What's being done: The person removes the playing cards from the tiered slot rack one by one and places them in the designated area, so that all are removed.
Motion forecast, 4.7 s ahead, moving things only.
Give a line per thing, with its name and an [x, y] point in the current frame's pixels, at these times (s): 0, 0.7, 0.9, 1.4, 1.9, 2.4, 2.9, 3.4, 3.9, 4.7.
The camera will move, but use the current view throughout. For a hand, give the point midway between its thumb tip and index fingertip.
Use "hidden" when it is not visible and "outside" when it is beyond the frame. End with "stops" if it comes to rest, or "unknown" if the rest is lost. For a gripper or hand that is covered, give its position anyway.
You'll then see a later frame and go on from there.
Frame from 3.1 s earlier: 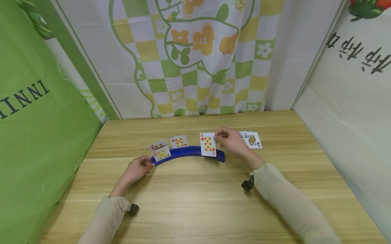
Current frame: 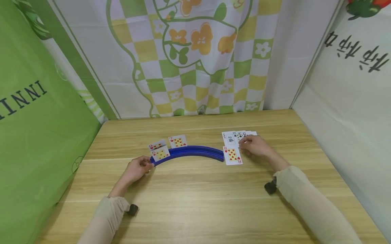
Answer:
right hand: [242, 145] [235, 143] [233, 142] [225, 142] [220, 141] [212, 139] [205, 138] [200, 139] [195, 139] [190, 137]

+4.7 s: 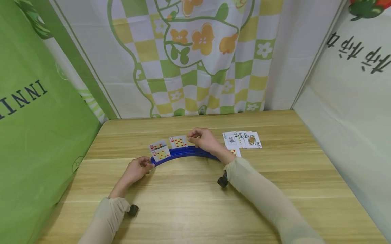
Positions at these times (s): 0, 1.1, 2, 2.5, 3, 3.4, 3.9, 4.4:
seven of hearts playing card: [179, 142] [179, 143] [183, 142] [189, 142] [195, 142] [202, 142] [208, 143] [216, 143]
right hand: [191, 138] [188, 138] [192, 136] [198, 136] [204, 135] [210, 135] [216, 136] [224, 135]

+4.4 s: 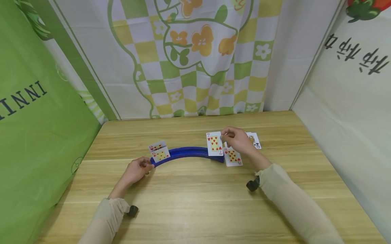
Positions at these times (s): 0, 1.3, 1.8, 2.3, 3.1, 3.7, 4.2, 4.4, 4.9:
seven of hearts playing card: [215, 144] [236, 146] [242, 152] [244, 155] stops
right hand: [223, 136] [244, 138] [248, 142] [252, 144] [249, 144] [244, 144] [237, 143] [234, 143] [228, 142]

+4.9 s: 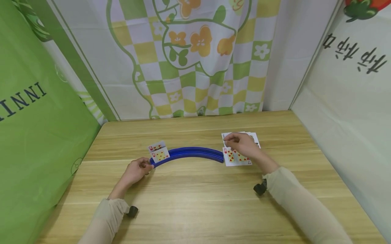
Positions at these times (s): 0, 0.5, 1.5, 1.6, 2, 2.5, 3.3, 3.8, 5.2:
right hand: [227, 142] [220, 141] [207, 141] [206, 141] [202, 142] [197, 143] [190, 144] [186, 145] [173, 149]

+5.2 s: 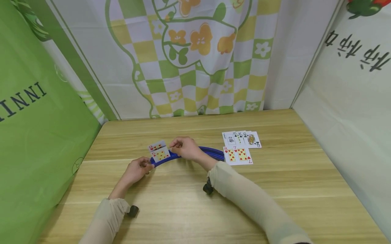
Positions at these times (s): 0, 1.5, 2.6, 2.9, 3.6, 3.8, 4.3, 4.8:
five of diamonds playing card: [161, 155] [162, 155] [173, 153] [177, 153] [185, 150] [188, 150] [193, 149] [199, 148]
right hand: [173, 148] [172, 150] [179, 146] [183, 145] [191, 142] [193, 141] [199, 141] [205, 139]

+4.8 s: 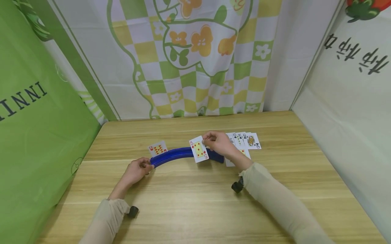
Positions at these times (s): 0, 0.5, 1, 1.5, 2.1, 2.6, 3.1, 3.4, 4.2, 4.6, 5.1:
five of diamonds playing card: [199, 149] [206, 148] [214, 147] [221, 146] [230, 145] [237, 147] [242, 149] [247, 150] [248, 156] stops
right hand: [205, 140] [213, 139] [220, 138] [227, 137] [237, 137] [244, 138] [249, 140] [253, 141] [258, 145] [254, 143] [247, 142]

